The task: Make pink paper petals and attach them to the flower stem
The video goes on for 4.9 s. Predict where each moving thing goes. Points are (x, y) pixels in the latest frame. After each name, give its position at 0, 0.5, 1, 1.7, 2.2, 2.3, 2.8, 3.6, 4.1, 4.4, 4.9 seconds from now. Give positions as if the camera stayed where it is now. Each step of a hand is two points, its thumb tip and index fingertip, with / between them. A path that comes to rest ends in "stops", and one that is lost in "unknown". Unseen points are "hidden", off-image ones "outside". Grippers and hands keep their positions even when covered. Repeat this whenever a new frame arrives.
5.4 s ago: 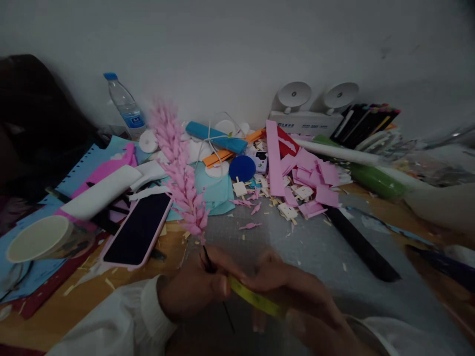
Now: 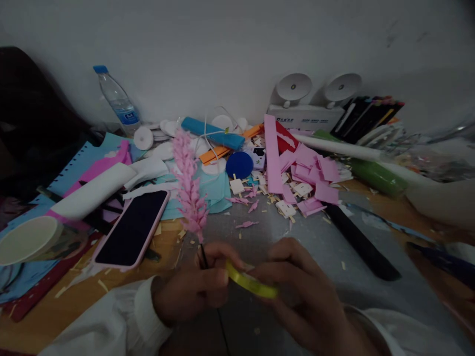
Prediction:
pink paper flower on a dark stem: (193, 205) (189, 204) (188, 203) (188, 204) (179, 199) (175, 198) (186, 211) (176, 199) (177, 201) stops
yellow tape roll: (251, 281) (252, 287) (256, 292) (253, 294) (260, 300) (256, 300) (248, 291) (256, 296) (249, 295) (247, 293) (251, 293)
left hand: (224, 273)/(239, 271) (221, 271)/(232, 272) (224, 276)/(242, 283) (221, 271)/(233, 282) (233, 287)/(244, 282) (236, 293)/(245, 284) (216, 263)/(222, 278) (234, 271)/(239, 286) unknown
right hand: (260, 292)/(247, 279) (289, 317)/(253, 296) (285, 335)/(258, 306) (287, 318)/(252, 305) (273, 321)/(259, 300) (262, 329)/(257, 301) (280, 303)/(247, 293) (275, 329)/(257, 300) (281, 322)/(256, 304) (276, 323)/(250, 302) (272, 318)/(259, 306)

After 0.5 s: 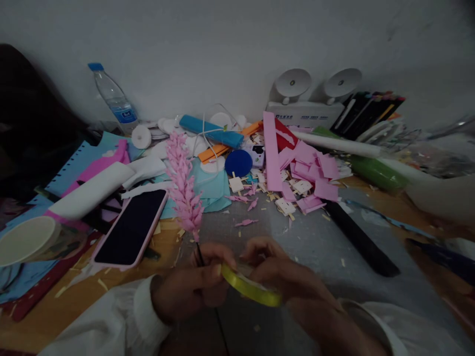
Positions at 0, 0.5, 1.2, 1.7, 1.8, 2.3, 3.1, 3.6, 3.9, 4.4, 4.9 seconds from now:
pink paper flower on a dark stem: (187, 203) (186, 203) (186, 203) (177, 199) (172, 197) (183, 211) (173, 199) (174, 200) (174, 201) (175, 203) (180, 209)
yellow tape roll: (251, 286) (254, 290) (252, 292) (258, 298) (254, 299) (246, 289) (254, 295) (247, 293) (245, 292) (249, 291) (250, 287)
left hand: (219, 270)/(230, 271) (222, 275)/(241, 282) (220, 270)/(231, 280) (232, 285)/(242, 280) (234, 292)/(243, 283) (214, 262)/(220, 276) (233, 269)/(238, 285) unknown
right hand: (287, 315)/(251, 294) (283, 333)/(256, 304) (285, 317)/(250, 303) (272, 320)/(257, 299) (260, 327)/(255, 299) (279, 301)/(245, 291) (274, 327)/(256, 298) (279, 321)/(254, 303) (274, 321)/(248, 300) (270, 317)/(257, 304) (285, 312)/(260, 290)

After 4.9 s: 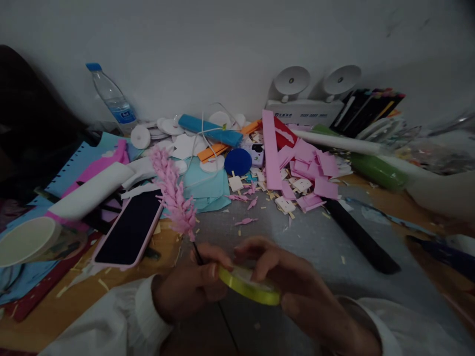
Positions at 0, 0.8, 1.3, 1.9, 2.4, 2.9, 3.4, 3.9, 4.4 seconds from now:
pink paper flower on a dark stem: (180, 208) (181, 201) (178, 200) (186, 201) (190, 198) (186, 199) (181, 201) (182, 199) (177, 200)
yellow tape roll: (249, 285) (260, 274) (251, 276) (255, 291) (254, 307) (251, 290) (252, 299) (251, 302) (251, 313)
left hand: (217, 268)/(228, 271) (229, 276)/(233, 272) (224, 270)/(227, 267) (227, 282)/(242, 273) (238, 324)/(250, 306) unknown
right hand: (284, 309)/(260, 288) (279, 262)/(272, 267) (264, 298)/(265, 272) (278, 299)/(263, 283) (273, 299)/(249, 287) (261, 281)/(259, 269) (266, 290)/(258, 292) (265, 297)/(256, 306) (260, 311)/(253, 311)

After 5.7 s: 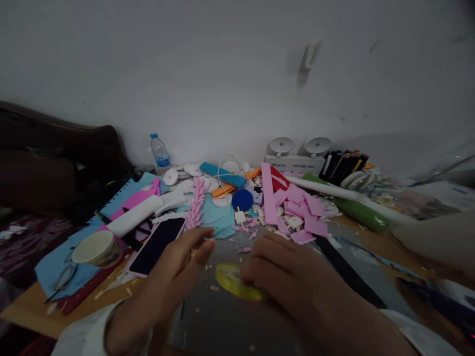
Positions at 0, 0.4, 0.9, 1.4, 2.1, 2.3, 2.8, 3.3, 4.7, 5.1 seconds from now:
yellow tape roll: (240, 282) (257, 270) (247, 270) (247, 279) (246, 281) (247, 280) (245, 279) (251, 268) (253, 296) (253, 301)
left hand: (213, 247)/(223, 236) (237, 259)/(257, 238) (225, 269)/(251, 254) (228, 281)/(244, 261) (227, 287)/(243, 257) (225, 286)/(242, 253) (230, 292)/(243, 256) (242, 278)/(253, 245) (243, 303)/(263, 297) (243, 300)/(261, 298)
right hand: (239, 280)/(246, 294) (257, 258)/(247, 270) (252, 266)/(246, 280) (257, 270)/(242, 285) (253, 266)/(239, 289) (254, 264)/(246, 279) (255, 271)/(243, 291) (260, 259)/(246, 266) (255, 291)/(253, 308) (256, 297)/(249, 306)

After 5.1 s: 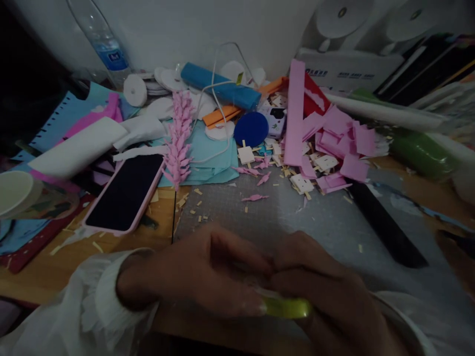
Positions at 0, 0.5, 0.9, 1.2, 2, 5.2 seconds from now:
yellow tape roll: (279, 304) (279, 311) (275, 309) (280, 304) (274, 308) (264, 306)
left hand: (267, 320)/(292, 292) (267, 323)/(314, 296) (261, 321)/(311, 300) (259, 322)/(314, 288) (261, 323)/(312, 310) (260, 351)/(262, 286)
right hand: (282, 292)/(269, 305) (280, 309)/(267, 311) (285, 304)/(266, 310) (288, 292)/(275, 308) (281, 305)/(266, 311) unknown

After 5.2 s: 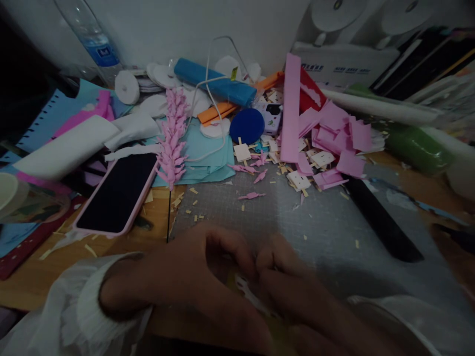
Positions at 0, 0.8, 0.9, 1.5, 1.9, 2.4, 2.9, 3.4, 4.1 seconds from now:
yellow tape roll: (260, 308) (261, 309) (259, 309) (282, 269) (289, 311) (281, 296) (280, 289) (284, 278) (277, 314)
left hand: (256, 355)/(258, 287) (255, 343)/(256, 287) (255, 346)/(256, 288) (260, 243)/(266, 276) (249, 266)/(282, 254) (250, 265)/(274, 265) (245, 254)/(257, 262) (233, 240)/(253, 234) (248, 295)/(255, 294)

